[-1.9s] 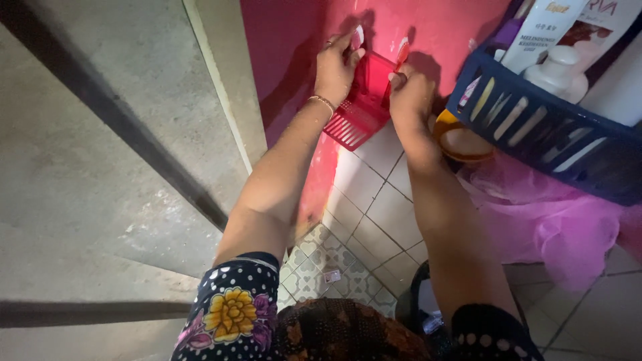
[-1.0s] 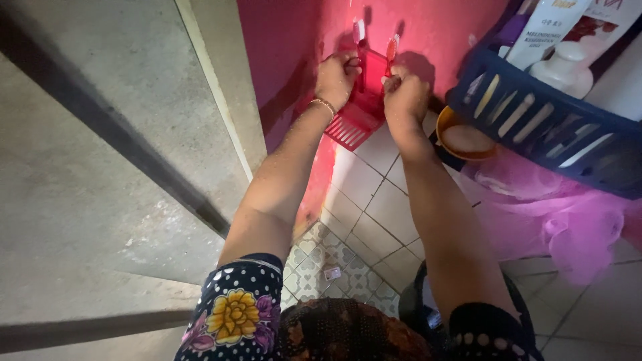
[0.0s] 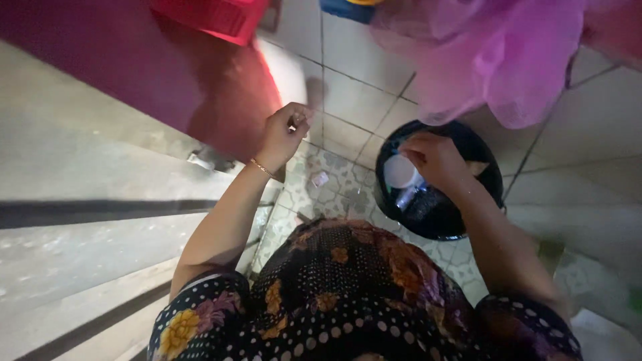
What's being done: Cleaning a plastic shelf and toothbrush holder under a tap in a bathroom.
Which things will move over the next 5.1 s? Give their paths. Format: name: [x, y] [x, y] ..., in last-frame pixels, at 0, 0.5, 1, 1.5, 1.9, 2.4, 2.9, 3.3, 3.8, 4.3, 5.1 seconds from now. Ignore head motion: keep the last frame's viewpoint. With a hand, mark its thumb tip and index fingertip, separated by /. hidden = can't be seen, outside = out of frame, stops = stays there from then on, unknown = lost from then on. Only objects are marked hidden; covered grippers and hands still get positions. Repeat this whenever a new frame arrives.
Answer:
green toothbrush: hidden hidden hidden hidden [383, 141] outside outside [509, 190] [524, 179] [625, 158] [542, 193]
white plastic jar with lid: [401, 171] [401, 171] [352, 145] [339, 138] [343, 149] stops
left hand: [310, 119]/[309, 114] [302, 162]/[300, 154] [292, 170]/[294, 161] [299, 182]/[301, 174] [321, 168]/[324, 161] [451, 181]/[451, 176] [510, 183]/[513, 178] [499, 200]/[497, 196] [492, 179]/[482, 201] [546, 172]/[544, 180] [455, 184]/[458, 182]
right hand: [404, 153]/[402, 147] [372, 191]/[360, 155] [355, 163]/[357, 134] [347, 155]/[336, 149] [384, 144]/[386, 136] outside outside [542, 144]/[525, 151] [567, 137]/[554, 144] [632, 147]/[638, 142] [556, 146]/[551, 143]

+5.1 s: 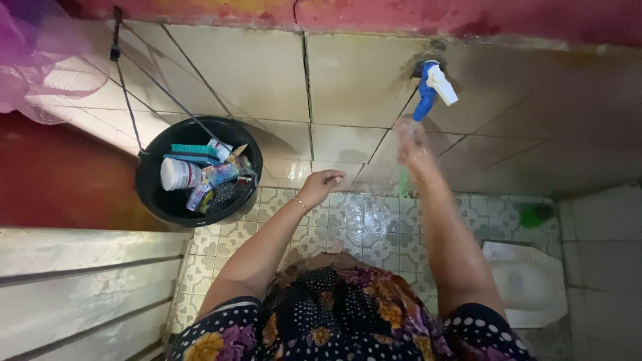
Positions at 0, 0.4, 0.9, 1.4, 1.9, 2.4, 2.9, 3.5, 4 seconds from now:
green toothbrush: [404, 170] [395, 136] [432, 135] [463, 115] [337, 155] [89, 221] outside outside outside
left hand: [339, 179]/[343, 176] [340, 177]/[344, 172] [341, 174]/[346, 170] [341, 172]/[347, 168] [293, 174]/[300, 170] [183, 190]/[190, 177] [84, 200]/[73, 183] [97, 174]/[49, 150] [94, 172]/[65, 148]
right hand: [402, 127]/[400, 124] [399, 127]/[400, 131] [415, 127]/[422, 122] [439, 93]/[449, 94] [347, 146]/[343, 133] [179, 153]/[165, 139] [80, 144]/[67, 127] [23, 52]/[8, 27] [17, 17]/[9, 9]

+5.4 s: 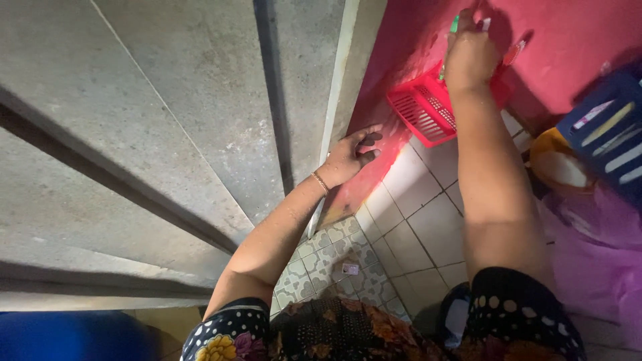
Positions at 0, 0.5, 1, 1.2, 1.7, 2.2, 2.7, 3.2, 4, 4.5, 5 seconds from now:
left hand: [377, 155]/[380, 126] [376, 153]/[380, 126] [375, 153]/[381, 124] [374, 155]/[380, 127] [376, 155]/[386, 132] [421, 133]/[435, 115] [422, 171]/[430, 159] [426, 171]/[431, 159] [417, 174]/[420, 162] [414, 174]/[417, 161] [411, 177]/[417, 167]
right hand: [450, 36]/[466, 11] [472, 38]/[496, 10] [483, 41]/[490, 16] [476, 45]/[495, 10] [462, 100]/[487, 69] [524, 187]/[533, 173] [460, 227]/[462, 221] [425, 218]/[424, 204] [438, 183]/[457, 164] [452, 168]/[453, 160] [442, 185]/[456, 170]

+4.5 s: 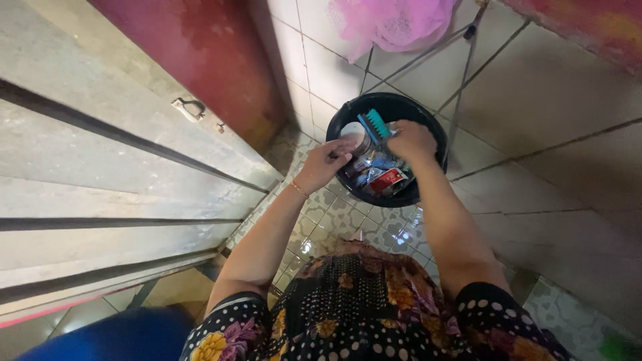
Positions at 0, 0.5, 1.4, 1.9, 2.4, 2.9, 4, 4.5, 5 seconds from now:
blue scrub brush with teal bristles: [374, 126] [374, 126] [326, 146] [317, 152] [338, 157] [437, 197] [542, 225] [526, 236] [547, 215]
steel wool scourer: hidden hidden hidden [372, 170] [405, 150] [625, 243] outside [613, 230] [548, 231]
left hand: [349, 157]/[351, 141] [347, 161]/[351, 148] [318, 135]/[335, 142] [310, 138]/[325, 142] [326, 138]/[344, 146] [429, 175]/[437, 187] [536, 201]/[548, 220] [529, 211]/[546, 221] [518, 226]/[539, 209]
right hand: [390, 139]/[392, 128] [393, 153]/[404, 133] [381, 182]/[382, 173] [371, 176]/[375, 169] [411, 154]/[414, 135] outside outside [562, 216]/[599, 206] [532, 233]/[586, 209]

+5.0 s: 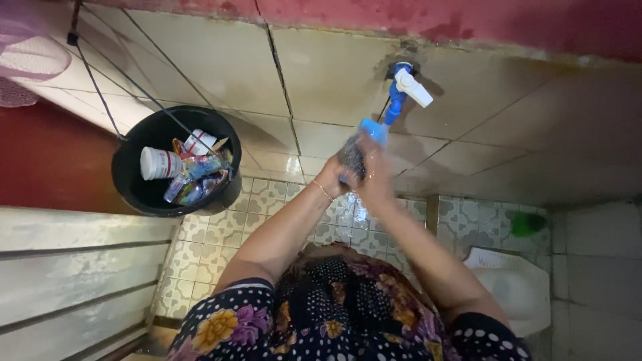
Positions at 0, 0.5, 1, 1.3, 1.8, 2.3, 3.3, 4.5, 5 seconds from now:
blue scrub brush with teal bristles: [366, 143] [366, 163] [369, 154] [366, 166] [382, 151] [365, 155] [371, 149] [371, 165] [375, 152]
steel wool scourer: [352, 157] [406, 136] [393, 133] [393, 137] [415, 134] [378, 150] [394, 158] [403, 146] [400, 136]
left hand: [355, 163]/[366, 141] [356, 148]/[372, 150] [363, 141]/[377, 143] [365, 145]/[379, 160] [377, 173]/[377, 135] [367, 159]/[372, 137] [360, 135]/[373, 129] [377, 183]/[377, 143] [376, 168]/[372, 139]
right hand: [343, 165]/[366, 126] [411, 121]/[420, 109] [375, 137]/[389, 117] [379, 137]/[389, 119] [403, 128]/[409, 118] [366, 161]/[373, 137] [384, 169]/[396, 137] [387, 149]/[390, 133] [393, 134]/[399, 119]

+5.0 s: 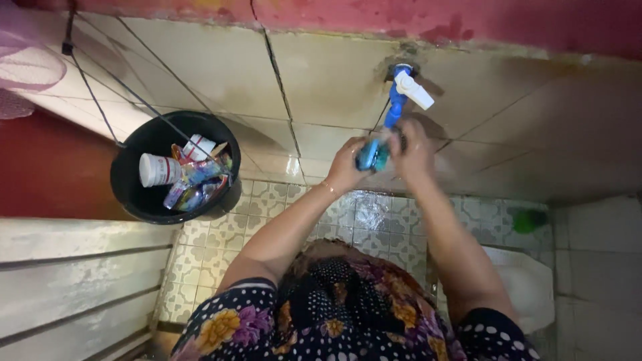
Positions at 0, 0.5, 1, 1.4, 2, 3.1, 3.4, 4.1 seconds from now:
blue scrub brush with teal bristles: [373, 154] [385, 143] [371, 146] [364, 164] [369, 156] [377, 162] [381, 157] [375, 154]
steel wool scourer: [397, 138] [422, 158] [376, 164] [385, 165] [396, 166] [412, 138] [407, 136] [402, 148]
left hand: [375, 170]/[370, 142] [365, 155]/[341, 115] [354, 134]/[374, 144] [354, 144]/[366, 137] [363, 141]/[378, 141] [376, 181]/[376, 146] [381, 178]/[376, 144] [368, 126]/[386, 147]
right hand: [390, 136]/[397, 122] [414, 152]/[432, 140] [362, 182]/[368, 158] [374, 154]/[382, 139] [383, 174]/[399, 155] [398, 144]/[406, 125] [390, 142]/[405, 122] [400, 161]/[412, 140]

